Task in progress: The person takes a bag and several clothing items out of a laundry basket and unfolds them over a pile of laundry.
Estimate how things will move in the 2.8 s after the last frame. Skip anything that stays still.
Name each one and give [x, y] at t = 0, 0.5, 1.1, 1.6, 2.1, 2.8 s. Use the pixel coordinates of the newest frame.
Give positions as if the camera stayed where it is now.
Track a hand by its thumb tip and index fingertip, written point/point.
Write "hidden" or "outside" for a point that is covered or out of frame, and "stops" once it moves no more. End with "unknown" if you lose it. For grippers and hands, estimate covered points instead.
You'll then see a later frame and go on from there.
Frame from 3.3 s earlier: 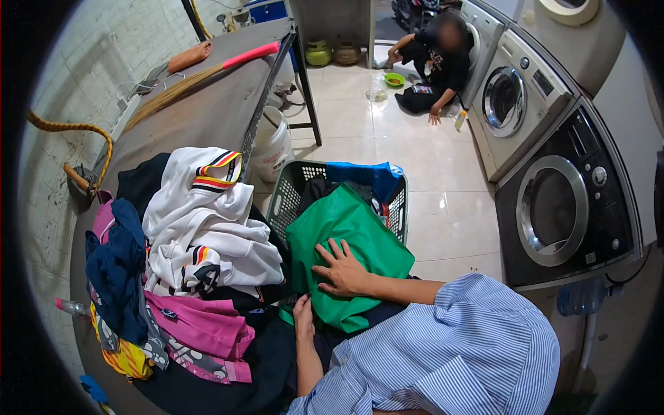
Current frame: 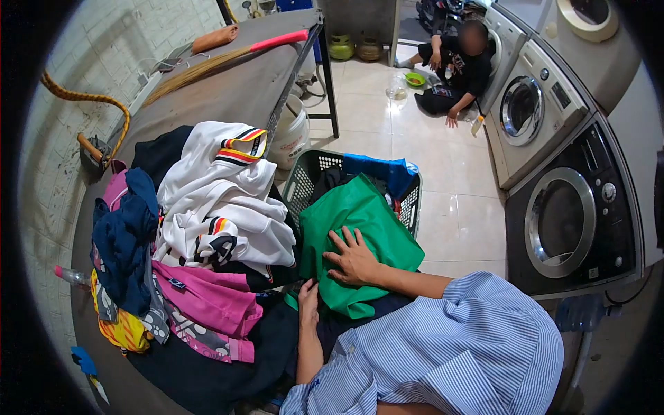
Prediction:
green fabric bag: [358, 241] [358, 241] [355, 242] [347, 247] [348, 248] [342, 249]

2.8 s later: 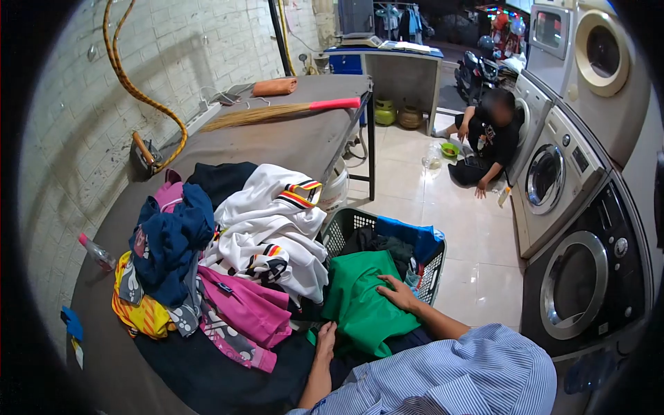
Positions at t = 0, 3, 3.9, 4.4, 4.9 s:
green fabric bag: [365, 299] [367, 301] [365, 301] [393, 286] [240, 169]
left hand: [333, 322]/[336, 323] [336, 322]/[337, 319] [334, 321]/[336, 319] [382, 253]/[376, 254] [135, 145]/[135, 143]
right hand: [378, 289]/[379, 278] [382, 287]/[384, 277] [382, 288]/[383, 278] [403, 287]/[402, 279] [400, 296]/[397, 289]

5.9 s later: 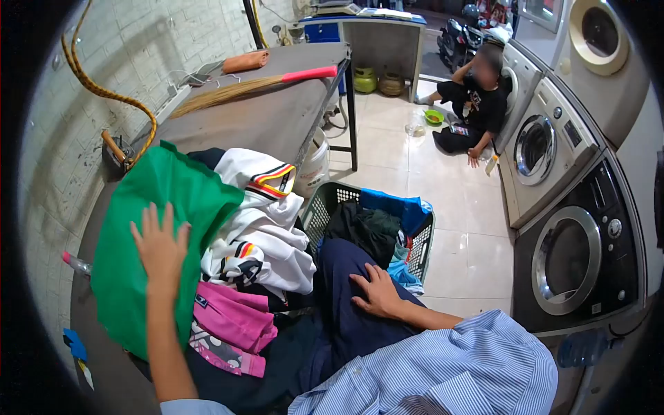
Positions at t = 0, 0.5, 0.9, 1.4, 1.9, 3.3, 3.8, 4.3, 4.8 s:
black shorts with red and gray stripes: [356, 227] [356, 227] [356, 227] [356, 227] [356, 227] [360, 194] [373, 273] [362, 273] [356, 276]
left hand: [176, 223]/[161, 203] [183, 232]/[170, 210] [182, 232]/[169, 210] [181, 236]/[171, 211] [274, 205]/[274, 171] [281, 204]/[272, 172] [374, 267]/[357, 255] [332, 306]/[327, 323] [321, 292]/[316, 289]
right hand: [356, 294]/[354, 273] [353, 294]/[352, 273] [353, 291]/[352, 271] [356, 289]/[355, 271] [380, 267]/[378, 265] [347, 245]/[337, 216] [356, 338]/[344, 320] [353, 343]/[340, 326] [363, 337]/[347, 314]

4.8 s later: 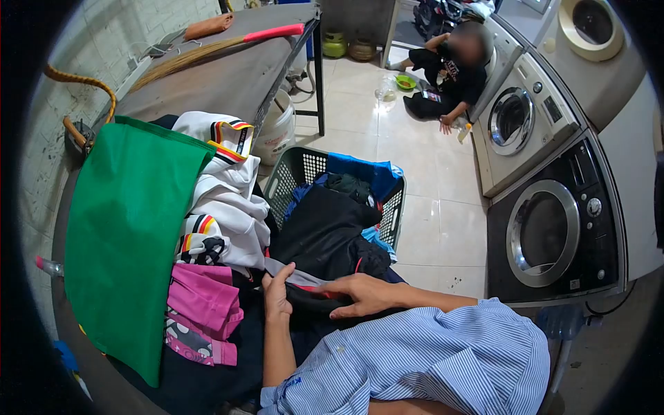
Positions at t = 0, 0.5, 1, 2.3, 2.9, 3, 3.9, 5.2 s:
black shorts with red and gray stripes: [324, 247] [330, 230] [327, 253] [326, 254] [329, 257] [331, 258] [340, 281] [340, 267]
left hand: [288, 266]/[283, 263] [295, 226]/[287, 218] [267, 267]/[254, 252] [330, 286]/[311, 272] [336, 315]/[333, 302] [337, 319]/[335, 307] [283, 322]/[289, 317] [318, 351]/[306, 317]
right hand: [336, 314]/[317, 290] [383, 242]/[377, 230] [348, 314]/[339, 307] [359, 282]/[354, 263] [393, 260]/[385, 253] [401, 265]/[391, 255] [412, 296]/[410, 293] [329, 298]/[323, 288]

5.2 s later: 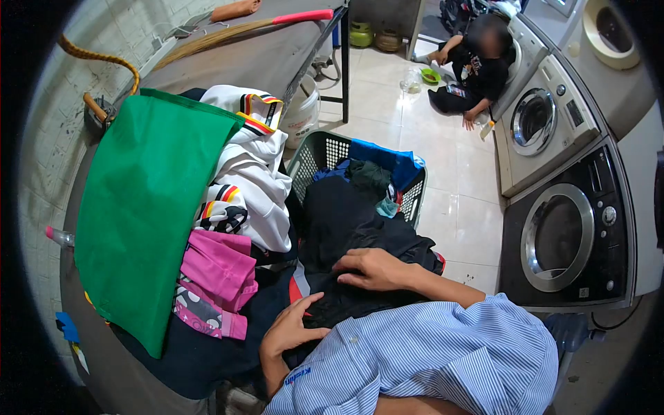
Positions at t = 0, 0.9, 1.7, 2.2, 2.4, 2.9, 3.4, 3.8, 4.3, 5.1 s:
left hand: [328, 333]/[320, 297] [317, 297]/[313, 289] [326, 293]/[325, 281] [321, 297]/[316, 281] [320, 298]/[317, 284] [320, 299]/[318, 287] [321, 299]/[319, 288] [321, 299]/[320, 289] [323, 300]/[321, 289] [325, 303]/[318, 281]
right hand: [345, 279]/[340, 268] [335, 299]/[336, 288] [335, 281]/[337, 275] [335, 289]/[336, 282] [336, 290]/[336, 282] [337, 293]/[335, 283] [340, 294]/[336, 283] [342, 293]/[339, 282] [343, 297]/[338, 286] [342, 298]/[340, 287]

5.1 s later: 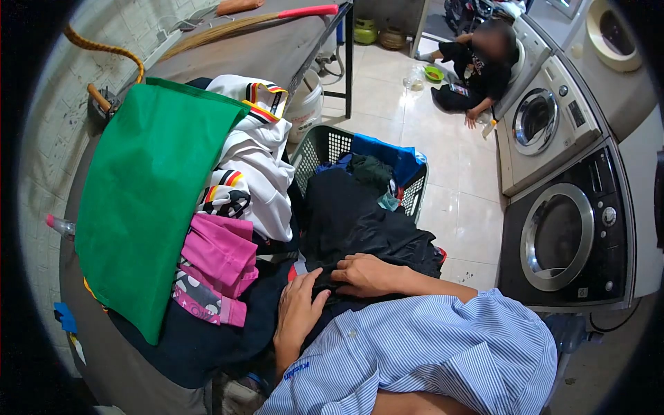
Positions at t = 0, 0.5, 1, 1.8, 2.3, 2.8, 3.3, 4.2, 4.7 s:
left hand: [325, 293]/[318, 271] [328, 295]/[319, 269] [329, 297]/[319, 267] [326, 294]/[326, 278] [324, 288]/[324, 272] [326, 288]/[326, 274] [303, 280]/[305, 267] [329, 312]/[328, 289] [344, 261]/[327, 242]
right hand: [342, 289]/[340, 278] [341, 288]/[339, 278] [341, 288]/[340, 278] [345, 280]/[340, 269] [350, 272]/[344, 261] [343, 282]/[339, 272] [387, 248]/[375, 238] [428, 262]/[412, 248] [344, 246]/[339, 221]

